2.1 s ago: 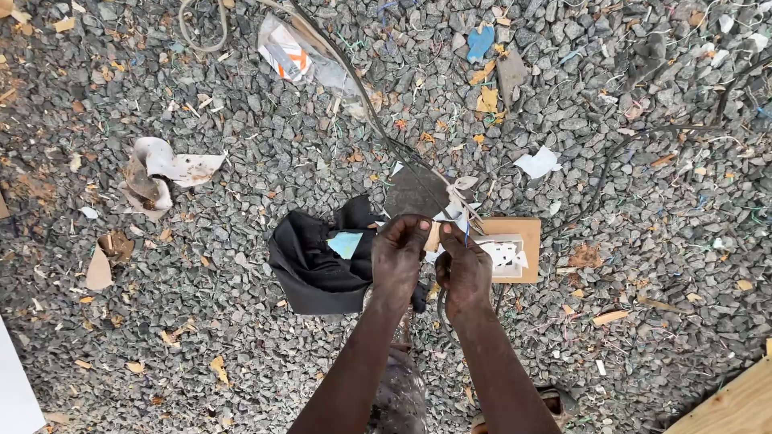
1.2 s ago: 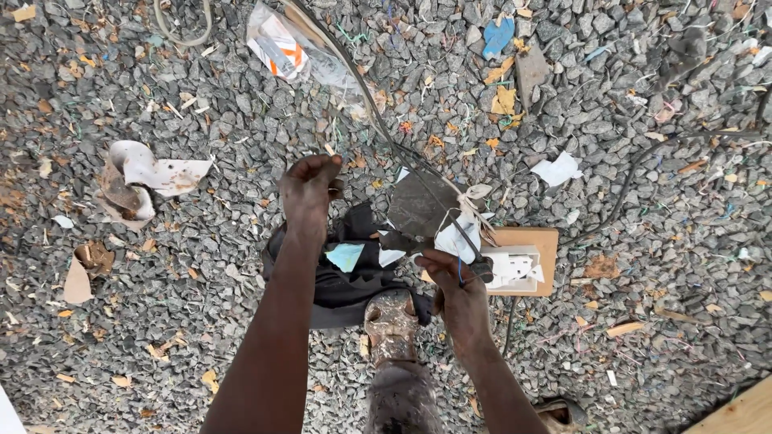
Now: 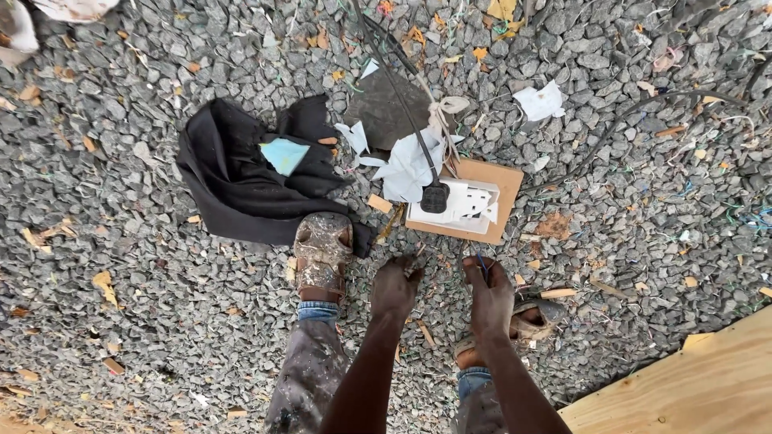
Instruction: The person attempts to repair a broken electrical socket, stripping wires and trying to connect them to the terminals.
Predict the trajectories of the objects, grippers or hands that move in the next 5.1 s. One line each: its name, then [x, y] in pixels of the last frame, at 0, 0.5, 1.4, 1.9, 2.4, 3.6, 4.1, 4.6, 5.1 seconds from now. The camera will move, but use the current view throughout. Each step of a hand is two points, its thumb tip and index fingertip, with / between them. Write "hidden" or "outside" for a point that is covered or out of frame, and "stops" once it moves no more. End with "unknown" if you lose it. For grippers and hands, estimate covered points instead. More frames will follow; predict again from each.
black power cord with stripped wire ends: [485, 271] [527, 248] [540, 225] [543, 225] [527, 197] [519, 199] stops
left hand: [427, 274]/[417, 268] [446, 268]/[449, 265] [475, 219]/[478, 216] [478, 217]/[474, 215] [483, 211]/[485, 220] [473, 223]/[473, 226] [476, 215]/[469, 214] [473, 212]/[472, 220] [476, 206]/[474, 211]
right hand: [471, 265]/[467, 263] [518, 233]/[503, 237] [521, 209]/[519, 221] [519, 210]/[520, 220] [504, 189]/[504, 204] [502, 191]/[501, 209] [499, 194]/[501, 210] [495, 194]/[498, 207] [495, 199]/[499, 212]

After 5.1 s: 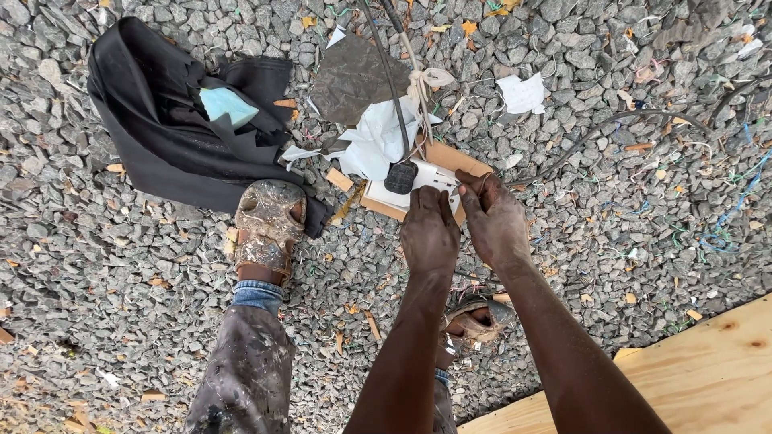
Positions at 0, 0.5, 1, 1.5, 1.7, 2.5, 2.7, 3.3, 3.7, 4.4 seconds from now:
black power cord with stripped wire ends: [482, 195] [482, 216] [490, 235] [470, 244] [470, 243] [475, 236] [476, 236] [468, 236] [468, 234] [462, 240]
left hand: [443, 196]/[440, 201] [439, 204]/[437, 209] [431, 211]/[432, 216] [437, 230]/[429, 230] [437, 208]/[453, 195] [461, 208]/[461, 212] [462, 202]/[455, 217] [452, 211]/[454, 215] [438, 215]/[455, 222] [439, 221]/[457, 226]
right hand: [464, 189]/[466, 205] [471, 207]/[475, 215] [474, 212]/[473, 218] [474, 214]/[471, 219] [473, 217]/[470, 222] [480, 221]/[470, 229] [483, 224]/[470, 236] [468, 228]/[460, 238] [473, 229]/[463, 240] [463, 233]/[459, 243]

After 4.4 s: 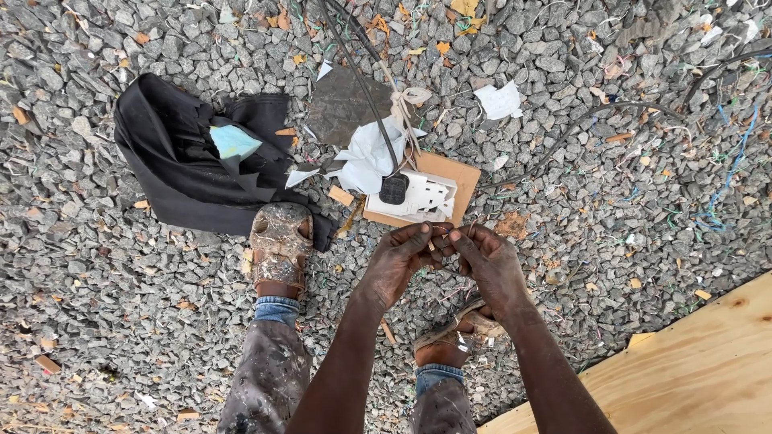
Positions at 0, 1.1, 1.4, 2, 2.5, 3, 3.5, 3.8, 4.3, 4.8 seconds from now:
black power cord with stripped wire ends: [454, 240] [464, 236] [483, 224] [466, 244] [482, 226] [478, 203] [479, 210] [483, 218] [455, 227] [459, 230]
small wooden splinter: [431, 245] [412, 236] [409, 234] [422, 219] [425, 213] [428, 208] [427, 207] [429, 203] [436, 214] [442, 225]
left hand: [430, 224]/[447, 227] [419, 215]/[433, 228] [415, 240]/[419, 214] [428, 226]/[426, 200] [432, 231]/[433, 230] [429, 218]/[428, 224] [427, 216]/[428, 221] [427, 211]/[423, 212] [432, 210]/[440, 195] [435, 221]/[442, 216]
right hand: [453, 233]/[451, 243] [450, 232]/[448, 239] [463, 216]/[464, 222] [437, 238]/[440, 237] [467, 221]/[460, 206] [464, 195]/[455, 190] [466, 197]/[453, 193] [467, 201]/[463, 190] [439, 219]/[444, 216] [448, 231]/[451, 226]

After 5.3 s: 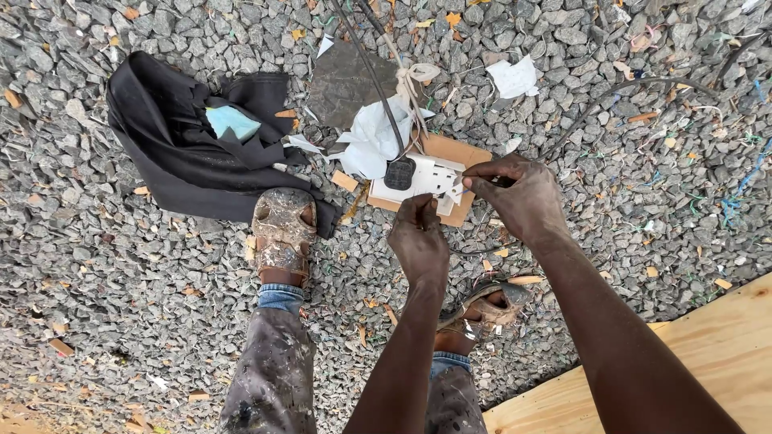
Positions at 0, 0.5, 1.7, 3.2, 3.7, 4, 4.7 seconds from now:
black power cord with stripped wire ends: [497, 182] [489, 185] [491, 183] [487, 179] [480, 188] stops
left hand: [428, 204]/[431, 200] [432, 206]/[432, 202] [444, 193]/[443, 198] stops
right hand: [469, 182]/[468, 174] [467, 183]/[465, 174] [463, 186]/[463, 180] [463, 177]/[466, 175] [455, 187]/[458, 190] [454, 185]/[456, 190] [451, 177]/[451, 177]

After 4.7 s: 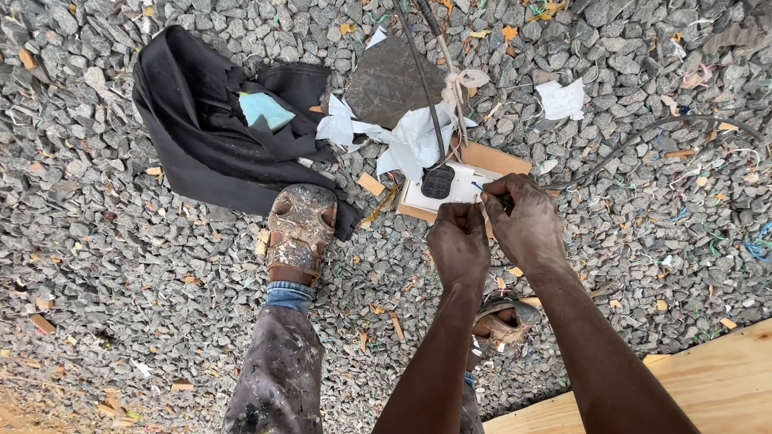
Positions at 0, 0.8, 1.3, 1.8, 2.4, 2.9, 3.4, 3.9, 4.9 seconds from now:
black power cord with stripped wire ends: [499, 201] [495, 207] [489, 213] stops
white double electrical socket: [452, 190] [572, 182] stops
left hand: [473, 207]/[475, 214] [464, 237]/[464, 243] [447, 224]/[432, 235] [456, 201]/[392, 193] [462, 219]/[393, 190] [368, 320]/[363, 320] outside outside unknown
right hand: [489, 195]/[487, 194] [477, 200]/[508, 172] [478, 235]/[510, 192] [477, 230]/[535, 170] [539, 251]/[624, 191] [612, 334]/[586, 328] outside unknown

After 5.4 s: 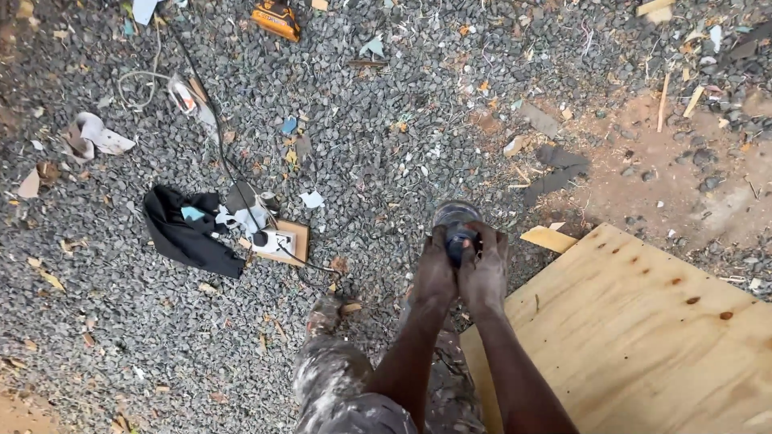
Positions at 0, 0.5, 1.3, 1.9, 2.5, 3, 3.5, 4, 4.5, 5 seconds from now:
black power cord with stripped wire ends: [320, 270] [320, 270] [320, 270] [320, 270] [370, 247] [363, 260] stops
dark blue orbital sander: [458, 233] [334, 274] [296, 255] [303, 250] [301, 248] [308, 242] [317, 243] [310, 241] [298, 238] [290, 240]
left hand: [464, 261]/[454, 234] [350, 286]/[348, 274] [306, 276]/[310, 262] [290, 268]/[281, 253] [291, 227]/[301, 232] [294, 229]/[300, 234] [283, 228]/[292, 231] [293, 228]/[298, 232] [290, 228]/[296, 231] [285, 228]/[293, 232]
right hand: [471, 244]/[469, 227] [344, 275]/[357, 262] [319, 269]/[337, 243] [318, 263]/[330, 239] [316, 265]/[331, 238] [323, 260]/[335, 233] [333, 262]/[343, 236] [327, 260]/[334, 234] [313, 258]/[318, 231] [305, 258]/[314, 230]

